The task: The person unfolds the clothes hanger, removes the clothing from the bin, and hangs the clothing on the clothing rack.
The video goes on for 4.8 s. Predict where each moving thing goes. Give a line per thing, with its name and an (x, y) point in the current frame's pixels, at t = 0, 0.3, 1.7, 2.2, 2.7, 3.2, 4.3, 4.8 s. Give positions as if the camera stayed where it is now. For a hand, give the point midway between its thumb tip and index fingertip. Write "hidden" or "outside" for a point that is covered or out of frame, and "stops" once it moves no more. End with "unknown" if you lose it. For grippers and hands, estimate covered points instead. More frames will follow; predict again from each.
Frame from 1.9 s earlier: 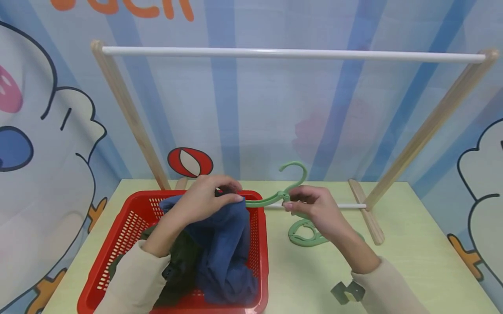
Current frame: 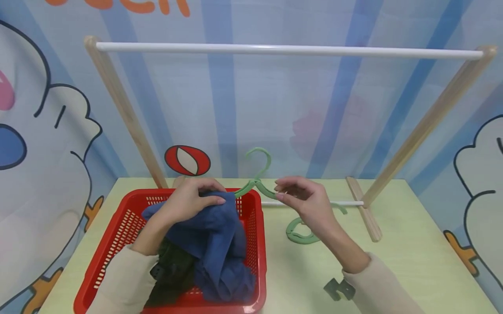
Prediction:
green plastic hanger: (255, 181) (249, 178) (247, 177) (240, 173) (228, 161) (239, 176) (236, 178) (231, 174)
blue T-shirt: (216, 242) (215, 240) (212, 239) (214, 238) (229, 234) (229, 240) stops
left hand: (228, 195) (224, 191) (222, 190) (217, 188) (209, 182) (218, 191) (223, 191) (224, 186)
right hand: (272, 191) (262, 216) (229, 269) (244, 254) (294, 205) (287, 217) (294, 213) (298, 208)

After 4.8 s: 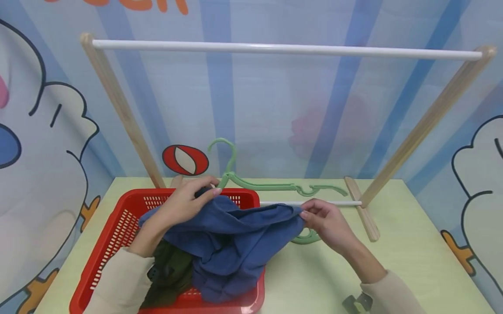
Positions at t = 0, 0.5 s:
green plastic hanger: (229, 174) (216, 174)
left hand: (223, 186) (210, 191)
right hand: (297, 208) (317, 201)

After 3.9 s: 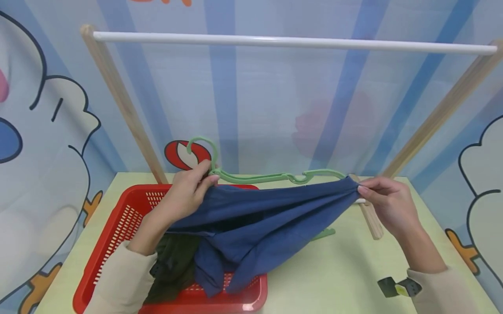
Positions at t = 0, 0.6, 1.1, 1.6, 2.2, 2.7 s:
green plastic hanger: (217, 172) (225, 178) (233, 183) (241, 176) (245, 178) (249, 185)
blue T-shirt: (256, 224) (253, 229) (250, 232) stops
left hand: (219, 179) (225, 186) (232, 189) (240, 183) (245, 184) (248, 187)
right hand: (349, 185) (345, 187) (331, 189) (318, 182) (297, 184) (294, 200)

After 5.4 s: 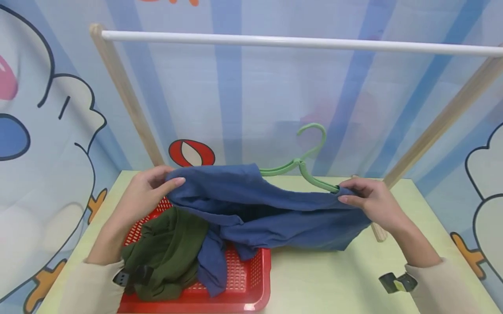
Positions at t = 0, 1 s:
green plastic hanger: (299, 162) (331, 151)
blue T-shirt: (262, 215) (275, 206)
left hand: (190, 178) (202, 185)
right hand: (330, 191) (355, 188)

